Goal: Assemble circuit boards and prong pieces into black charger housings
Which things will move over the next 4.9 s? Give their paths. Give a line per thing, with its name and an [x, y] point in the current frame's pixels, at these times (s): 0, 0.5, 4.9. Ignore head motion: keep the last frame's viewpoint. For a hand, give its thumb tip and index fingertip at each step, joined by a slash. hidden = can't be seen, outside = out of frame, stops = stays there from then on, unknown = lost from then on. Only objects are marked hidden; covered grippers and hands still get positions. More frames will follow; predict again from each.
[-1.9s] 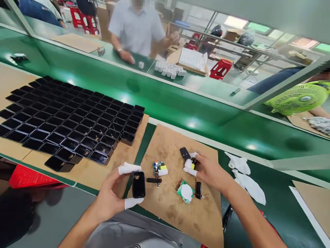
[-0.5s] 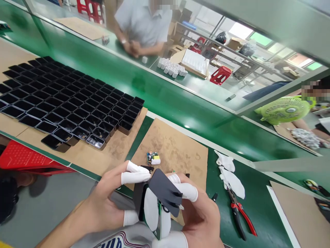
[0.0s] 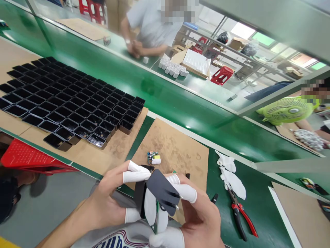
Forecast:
black charger housing: [140, 198] [140, 197] [133, 177]
circuit board with wired prong cap: [155, 209] [154, 209] [143, 179]
left hand: [145, 203]/[151, 181] [144, 204]/[148, 184] [142, 192]/[142, 164]
right hand: [145, 244]/[160, 188] [141, 246]/[155, 189] [133, 197]/[141, 170]

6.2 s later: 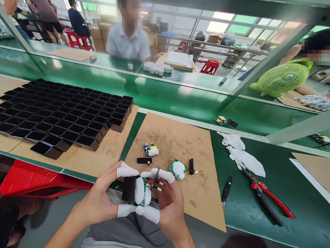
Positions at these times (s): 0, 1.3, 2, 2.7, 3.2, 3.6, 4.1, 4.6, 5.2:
black charger housing: [129, 190] [130, 203] [131, 201] [134, 204] [133, 203] [132, 203] [133, 202] [138, 199] [135, 177]
circuit board with wired prong cap: [144, 192] [141, 208] [142, 207] [147, 208] [145, 208] [144, 207] [144, 205] [144, 200] [138, 175]
left hand: [133, 202]/[135, 174] [132, 213]/[139, 184] [134, 212]/[141, 185] [139, 217]/[141, 185] [140, 219]/[142, 187] [139, 217]/[142, 187] [142, 216]/[143, 185] [144, 216]/[144, 183] [136, 188]/[136, 163]
right hand: [138, 219]/[155, 174] [130, 247]/[147, 194] [132, 242]/[145, 198] outside/[152, 191] [137, 235]/[148, 199] [135, 234]/[146, 197] [136, 226]/[143, 194] [135, 217]/[142, 188] [137, 160]/[138, 159]

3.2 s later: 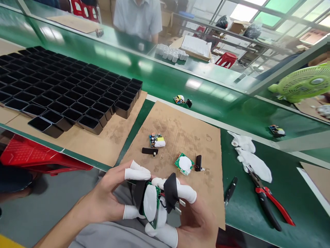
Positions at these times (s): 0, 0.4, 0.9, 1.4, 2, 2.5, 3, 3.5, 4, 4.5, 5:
black charger housing: [139, 195] [137, 195] [138, 194] [143, 191] [142, 168] [142, 153] [157, 143] [209, 129] [205, 132] [208, 129] [198, 127]
circuit board with wired prong cap: [153, 204] [152, 203] [151, 200] [150, 194] [145, 166] [145, 152] [160, 137] [212, 125] [207, 129] [213, 126] [202, 123]
circuit board with wired prong cap: [277, 131] [277, 131] [277, 131] [277, 131] [277, 131] [277, 131] [277, 131] [277, 131] [243, 103] [208, 91] [169, 111]
left hand: [144, 211]/[150, 181] [142, 209]/[150, 181] [146, 208]/[151, 179] [148, 208]/[151, 176] [142, 180]/[145, 154] [143, 171]/[141, 152] [164, 154]/[159, 136] [193, 104]/[189, 101] [222, 115]/[220, 110] [192, 98]/[188, 95] [168, 111]/[164, 110]
right hand: [142, 229]/[157, 194] [141, 228]/[156, 193] [141, 219]/[153, 189] [140, 210]/[149, 181] [146, 151]/[146, 150] unknown

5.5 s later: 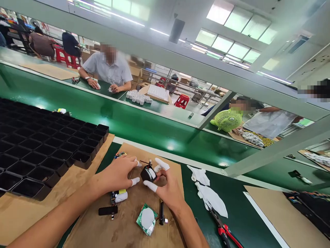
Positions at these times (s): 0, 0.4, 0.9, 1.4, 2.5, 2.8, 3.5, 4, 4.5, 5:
black charger housing: [147, 175] [146, 181] [146, 186] [141, 181] [138, 180] [152, 169] [156, 166] [157, 168] [160, 165] [174, 167]
circuit board with wired prong cap: [150, 172] [148, 179] [146, 185] hidden hidden hidden hidden hidden hidden hidden
circuit board with wired prong cap: [120, 156] [120, 156] [120, 156] [120, 156] [120, 156] [123, 155] [124, 158] stops
left hand: [135, 178]/[135, 175] [138, 186]/[143, 176] [140, 198]/[147, 183] [145, 194]/[138, 179] [137, 190]/[134, 178] [137, 155]/[131, 152] [136, 157]/[131, 155] [135, 157]/[131, 156] [133, 154]/[130, 157] [134, 159]/[131, 159]
right hand: [147, 180]/[154, 159] [151, 182]/[147, 162] [150, 187]/[151, 175] [145, 180]/[148, 184] [147, 190]/[138, 180] [154, 174]/[150, 166] [157, 172]/[154, 164] [159, 171]/[157, 165] [162, 167]/[165, 164] [179, 168]/[174, 164]

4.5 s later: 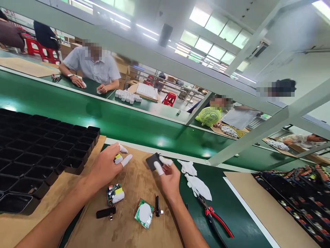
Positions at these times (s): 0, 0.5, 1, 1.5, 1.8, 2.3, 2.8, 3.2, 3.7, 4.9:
black charger housing: [153, 162] [170, 161] [153, 166] [155, 165] [154, 166] [173, 162] [172, 161] [169, 160] [161, 136] [136, 135]
circuit board with wired prong cap: [118, 159] [117, 162] [117, 161] [117, 161] [117, 163] [115, 159] [117, 162] [118, 163] [117, 158] [133, 168]
left hand: [127, 154]/[124, 157] [128, 159]/[125, 159] [129, 160]/[126, 160] [128, 158]/[126, 159] [128, 157]/[125, 159] [126, 156]/[122, 158] [128, 161]/[123, 163] [129, 161]/[124, 164] [119, 162]/[116, 151] [127, 158]/[122, 160]
right hand: [156, 164]/[158, 160] [171, 163]/[166, 160] [153, 167]/[152, 170] [152, 170]/[150, 164] [149, 170]/[148, 165] [174, 158]/[164, 157] [174, 159]/[168, 158] [171, 157]/[168, 156] [160, 132]/[163, 129] [128, 172]/[134, 170]

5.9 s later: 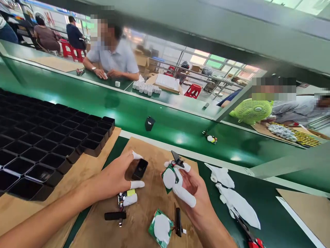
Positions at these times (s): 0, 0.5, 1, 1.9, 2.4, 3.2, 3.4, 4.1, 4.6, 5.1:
circuit board with wired prong cap: [171, 177] [174, 193] [168, 196] [157, 203] [156, 201] [160, 202] [159, 202] [155, 198] [153, 200] [152, 197]
black charger housing: [139, 169] [144, 186] [148, 192] [144, 194] [144, 195] [146, 192] [147, 193] [144, 195] [143, 196] [143, 198]
left hand: [143, 184]/[142, 163] [147, 193]/[147, 173] [153, 193]/[153, 179] [145, 191]/[155, 181] [145, 195]/[153, 185] [149, 192]/[151, 183] [153, 194]/[153, 180] [145, 193]/[151, 183] [144, 194]/[150, 185] [140, 197]/[146, 191]
right hand: [172, 185]/[169, 165] [178, 208]/[173, 175] unknown

